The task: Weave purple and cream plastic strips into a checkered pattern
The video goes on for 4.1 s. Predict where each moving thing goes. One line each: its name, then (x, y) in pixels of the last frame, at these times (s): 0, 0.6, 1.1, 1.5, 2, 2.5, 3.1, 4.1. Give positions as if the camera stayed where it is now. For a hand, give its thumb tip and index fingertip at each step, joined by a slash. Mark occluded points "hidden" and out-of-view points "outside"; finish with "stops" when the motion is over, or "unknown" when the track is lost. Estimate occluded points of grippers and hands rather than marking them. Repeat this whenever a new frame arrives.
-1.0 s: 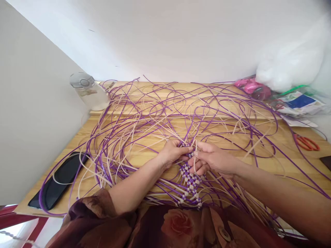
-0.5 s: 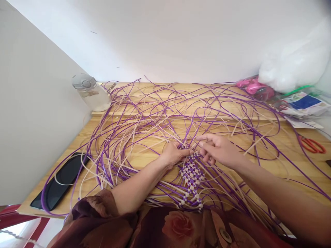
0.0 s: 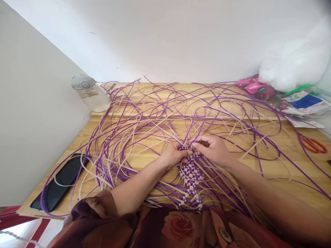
purple and cream checkered woven piece: (191, 172) (191, 172) (191, 172) (191, 174) (189, 177) (190, 180) (190, 176) (191, 176)
right hand: (195, 143)/(191, 144) (202, 145)/(201, 147) (199, 144)/(196, 146) (197, 154)/(197, 159) (194, 157)/(197, 164) (189, 165)/(187, 162) (193, 151)/(195, 155) (196, 156)/(196, 157)

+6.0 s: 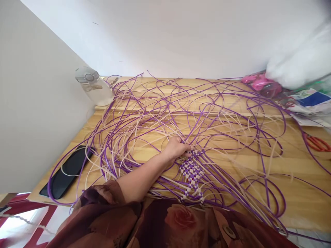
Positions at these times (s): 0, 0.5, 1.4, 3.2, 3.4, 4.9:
left hand: (197, 149)/(193, 147) (200, 150)/(195, 145) (193, 143)/(191, 142) (194, 145)/(191, 146) unknown

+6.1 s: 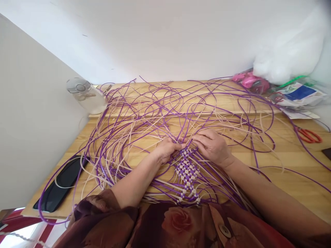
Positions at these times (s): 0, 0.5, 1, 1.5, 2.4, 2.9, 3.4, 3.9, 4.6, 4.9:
right hand: (196, 141)/(192, 137) (204, 142)/(199, 144) (184, 157)/(180, 148) (195, 138)/(193, 135) (196, 138)/(191, 138) (195, 138)/(191, 139) (197, 149)/(194, 151) (189, 149)/(192, 155) (194, 151)/(193, 151) (191, 146)/(191, 147)

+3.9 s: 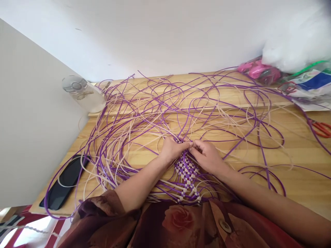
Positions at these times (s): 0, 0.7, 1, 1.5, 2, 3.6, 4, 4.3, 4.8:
right hand: (191, 147)/(194, 152) (195, 149)/(195, 149) (193, 144)/(192, 144) (192, 144)/(192, 143) (188, 159)/(181, 156) (201, 160)/(198, 162) (193, 145)/(194, 146) (193, 143)/(192, 140) (193, 145)/(191, 147)

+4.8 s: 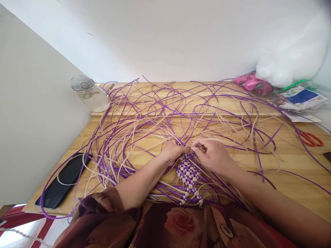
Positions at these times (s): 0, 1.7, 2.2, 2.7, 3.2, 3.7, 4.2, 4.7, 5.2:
left hand: (196, 151)/(189, 148) (191, 147)/(187, 146) (191, 148)/(185, 145) (197, 149)/(192, 147) (196, 151)/(190, 148) (193, 147)/(187, 144) (191, 146)/(186, 146) stops

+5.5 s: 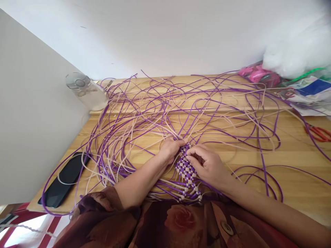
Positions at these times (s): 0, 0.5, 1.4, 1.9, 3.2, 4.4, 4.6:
purple and cream checkered woven piece: (186, 169) (187, 170) (189, 169) (190, 169) (193, 168) (191, 172) (193, 172)
left hand: (191, 141)/(185, 143) (194, 146)/(188, 147) (195, 141)/(190, 143) (189, 148)/(189, 151) (199, 151)/(195, 147) (203, 154)/(201, 149) (202, 155)/(200, 149)
right hand: (190, 156)/(190, 159) (188, 156)/(190, 160) (218, 119)/(219, 126) (200, 145)/(198, 145) (215, 136)/(210, 138) (199, 157)/(196, 156) (208, 151)/(206, 155)

